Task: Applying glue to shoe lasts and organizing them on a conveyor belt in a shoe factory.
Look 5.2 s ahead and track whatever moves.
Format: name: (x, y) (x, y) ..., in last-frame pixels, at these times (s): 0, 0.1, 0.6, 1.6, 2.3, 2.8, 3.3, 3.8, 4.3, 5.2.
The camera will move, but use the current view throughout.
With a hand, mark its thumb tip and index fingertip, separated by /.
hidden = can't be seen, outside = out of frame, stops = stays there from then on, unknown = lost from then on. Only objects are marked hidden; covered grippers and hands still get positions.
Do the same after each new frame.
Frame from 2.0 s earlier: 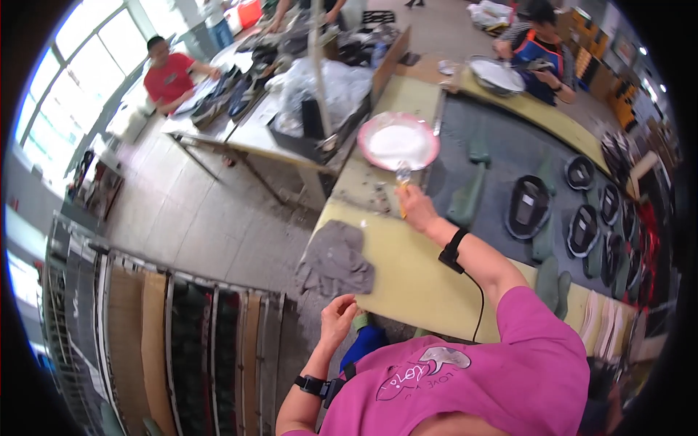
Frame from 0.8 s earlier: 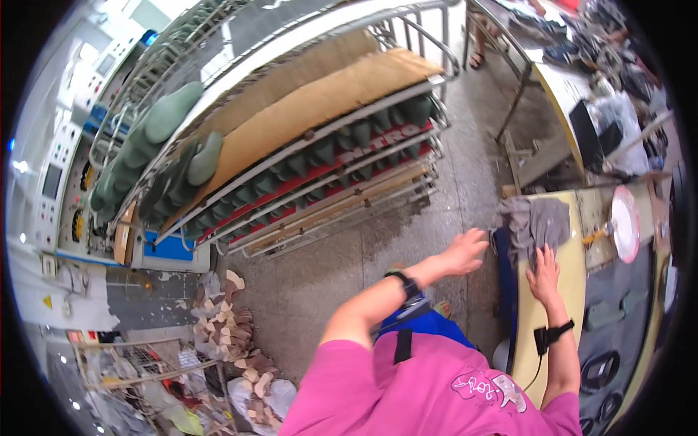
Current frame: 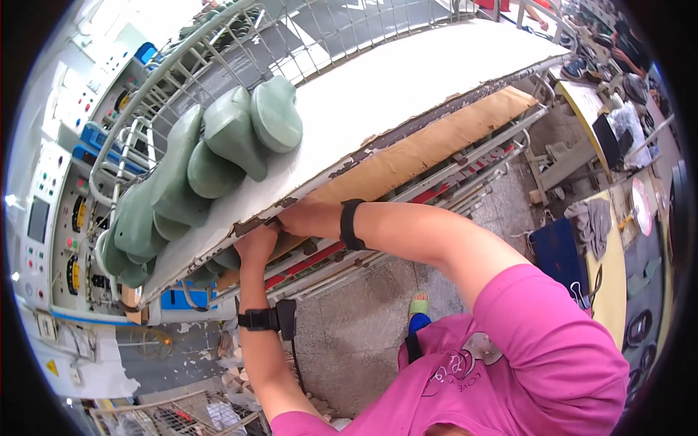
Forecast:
green shoe last: (231, 257) (228, 261) (361, 227) (611, 302) (609, 318) (609, 318) (609, 318) (609, 318) (609, 318) (624, 338)
green shoe last: (275, 226) (274, 229) (521, 189) (620, 324) hidden hidden hidden hidden (622, 332) (617, 358)
green shoe last: (276, 112) (276, 112) (276, 112) (276, 112) (276, 112) (276, 112) (284, 98) (539, 81) (617, 267) (597, 263)
green shoe last: (232, 131) (232, 131) (232, 131) (232, 131) (232, 131) (236, 125) (234, 137) (340, 135) (594, 247) (604, 302)
left hand: (282, 224)/(256, 205) (275, 233)/(255, 217) (320, 287)/(321, 249) (592, 305)/(579, 318) (480, 214)/(475, 207) (246, 112)/(222, 114) (253, 118)/(238, 112) (212, 209)/(255, 131) (561, 248)/(566, 241) (594, 295)/(589, 307)
right hand: (288, 228)/(285, 215) (291, 230)/(284, 215) (525, 188)/(518, 163) (607, 316)/(618, 306) (609, 289)/(609, 281) (401, 113)/(392, 80) (321, 99)/(316, 79) (601, 79)/(583, 64) (636, 258)/(633, 256) (601, 344)/(604, 335)

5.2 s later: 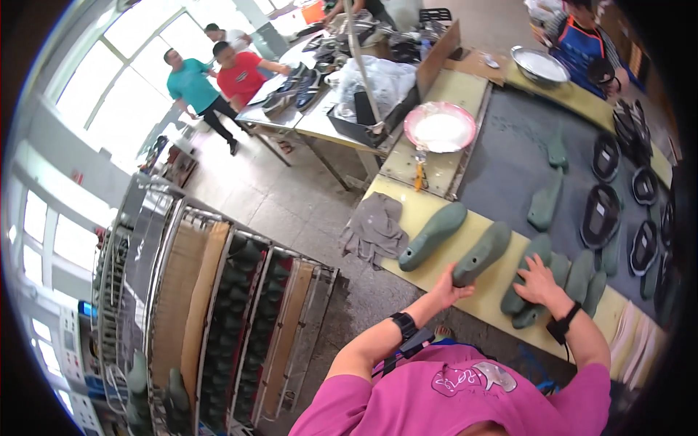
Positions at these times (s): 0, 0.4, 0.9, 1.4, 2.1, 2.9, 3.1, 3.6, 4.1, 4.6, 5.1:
green shoe last: (526, 275) (540, 278) (551, 271) stops
green shoe last: (545, 292) (555, 298) (563, 295) stops
green shoe last: (433, 235) (440, 227) (496, 251) (506, 256) stops
green shoe last: (482, 253) (499, 247) (523, 244) hidden hidden hidden hidden hidden (530, 249) stops
green shoe last: hidden hidden hidden hidden (136, 387) (163, 388) (179, 368) (253, 283) (422, 272) (469, 252) (455, 254)
green shoe last: hidden hidden hidden hidden (118, 385) (118, 385) (118, 385) (136, 382) (203, 336) (416, 253) (439, 231)
left hand: (456, 264)/(469, 273) (434, 245)/(427, 230) (502, 279)/(498, 255) (390, 301)/(388, 280) (141, 372)/(135, 373) (151, 408)/(142, 394) (127, 391)/(111, 382) (130, 391)/(129, 385) (188, 359)/(190, 347) (386, 251)/(404, 256) (439, 241)/(432, 219)
right hand: (518, 288)/(520, 273) (522, 283)/(522, 262) (509, 291)/(514, 264) (483, 274)/(489, 261) (271, 336)/(266, 328) (184, 346)/(157, 348) (200, 338)/(174, 337) (264, 313)/(267, 291) (431, 271)/(410, 277) (483, 267)/(465, 271) (450, 206)/(444, 197)

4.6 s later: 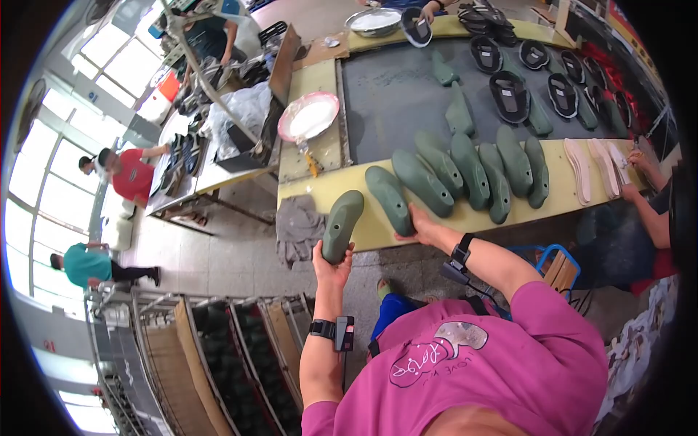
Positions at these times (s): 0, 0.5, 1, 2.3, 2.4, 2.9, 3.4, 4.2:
glue brush with yellow handle: (310, 160) (310, 160) (316, 167) (448, 131) (452, 143) (452, 148) (442, 160) (433, 136)
green shoe last: (389, 199) (376, 207) (376, 207) (376, 207) (376, 207) (376, 207) (376, 207) (373, 176)
green shoe last: (341, 226) (346, 195) (331, 204) (380, 111) (379, 108) (376, 82) (396, 70) (396, 70)
left hand: (317, 241)/(336, 237) (357, 207)/(341, 194) (342, 217)/(333, 203) (382, 135)/(380, 136) (382, 127)/(378, 128) (374, 90)/(365, 85) (376, 181)/(372, 166) (373, 186)/(372, 175)
right hand: (409, 203)/(397, 217) (347, 174)/(339, 170) (324, 179)/(323, 178) (448, 155)/(448, 152) (453, 171)/(453, 164) (453, 180)/(452, 166) (444, 194)/(438, 179) (433, 157)/(431, 148)

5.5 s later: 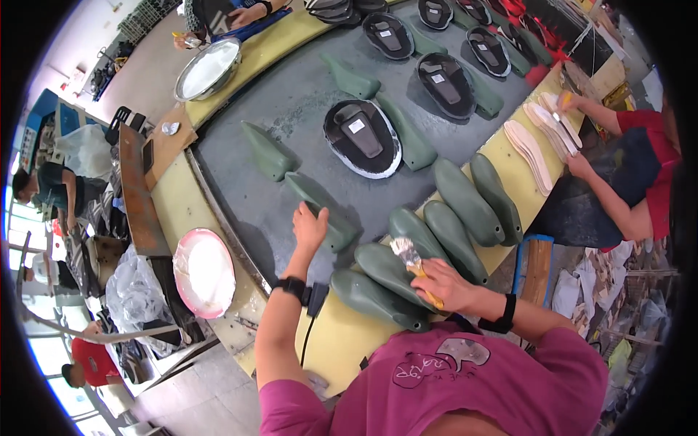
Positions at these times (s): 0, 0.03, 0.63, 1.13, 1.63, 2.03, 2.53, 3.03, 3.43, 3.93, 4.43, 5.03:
glue brush with yellow handle: (417, 269) (419, 266) (424, 260) (425, 258) (426, 258) (427, 258) (374, 305) (409, 265) (415, 253) (418, 261) (428, 269) (433, 274)
green shoe last: (378, 300) (378, 300) (388, 305) (367, 314) (338, 319) (334, 320) (351, 354) (334, 330) (329, 327) (277, 255) (255, 212) (219, 175)
green shoe last: (324, 213) (323, 211) (340, 207) stops
left hand: (322, 210)/(301, 208) (326, 216)/(304, 211) (410, 297)/(387, 271) (382, 305)/(345, 289) (328, 320)/(319, 306) (335, 307)/(314, 298) (354, 347)/(341, 315) (339, 308)/(316, 296) (368, 339)/(351, 319) (322, 268)/(293, 249) (290, 226)/(268, 209) (249, 185)/(230, 174)
right hand: (420, 296)/(416, 287) (422, 291)/(418, 282) (433, 276)/(427, 272) (431, 272)/(426, 269) (434, 274)/(428, 270) (433, 269)/(429, 266) (384, 310)/(375, 308) (417, 286)/(410, 277) (430, 273)/(417, 266) (429, 282)/(416, 275) (435, 295)/(424, 286) (439, 300)/(428, 292)

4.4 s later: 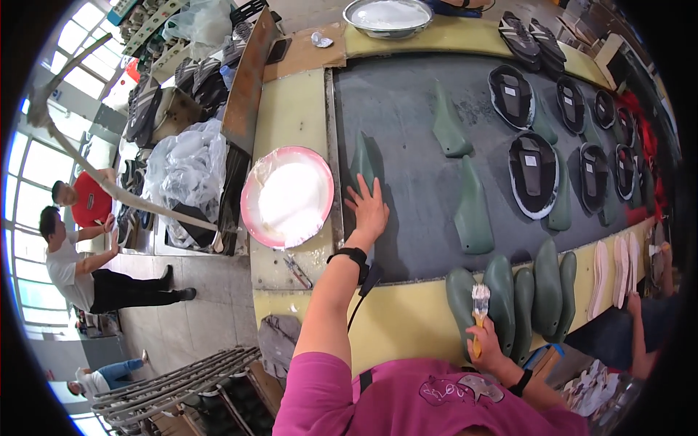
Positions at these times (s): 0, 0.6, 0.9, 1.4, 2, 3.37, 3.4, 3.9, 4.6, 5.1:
glue brush with yellow handle: (479, 318) (478, 319) (480, 317) (468, 310) (436, 317) (423, 352) (423, 354) (435, 320) (459, 320) (302, 253)
green shoe last: (365, 174) (348, 118) (362, 130) stops
green shoe last: (461, 307) (461, 307) (461, 307) (450, 305) (411, 315) (356, 350) (359, 349) (364, 315) (371, 206) (385, 212)
left hand: (383, 207)/(374, 180) (365, 146)/(354, 125) (415, 217)/(409, 200) (465, 303)/(449, 275) (429, 309)/(407, 277) (358, 353)/(361, 323) (359, 354)/(362, 324) (366, 317)/(370, 290) (380, 206)/(359, 191) (287, 317)/(269, 299)
right hand: (469, 343)/(469, 331) (469, 349)/(468, 337) (476, 333)/(475, 322) (470, 300)/(467, 290) (445, 305)/(441, 293) (429, 319)/(421, 311) (427, 320)/(419, 313) (432, 307)/(430, 303) (458, 327)/(458, 320) (330, 252)/(316, 247)

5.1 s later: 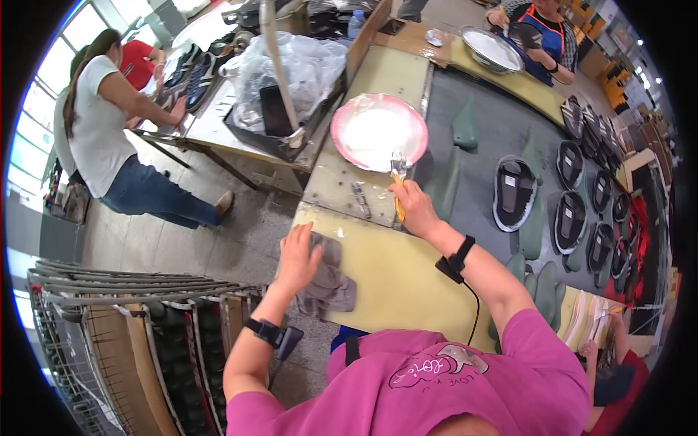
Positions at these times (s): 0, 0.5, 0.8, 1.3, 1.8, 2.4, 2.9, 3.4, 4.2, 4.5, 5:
glue brush with yellow handle: (399, 185) (376, 183) (386, 190) stops
green shoe last: outside outside outside outside outside outside outside (224, 406) (237, 406) (260, 407) (389, 347)
left hand: (323, 254)/(314, 227) (337, 281)/(320, 254) (349, 297)/(327, 273) (264, 395)/(243, 390) outside outside outside outside outside outside outside
right hand: (400, 203)/(393, 193) (392, 209)/(379, 190) (342, 263)/(330, 239) (376, 266)/(355, 249) (304, 364)/(291, 355) outside (246, 431)/(216, 431) (245, 406)/(236, 385) (251, 399)/(254, 388) (273, 395)/(271, 388) (396, 326)/(370, 328)

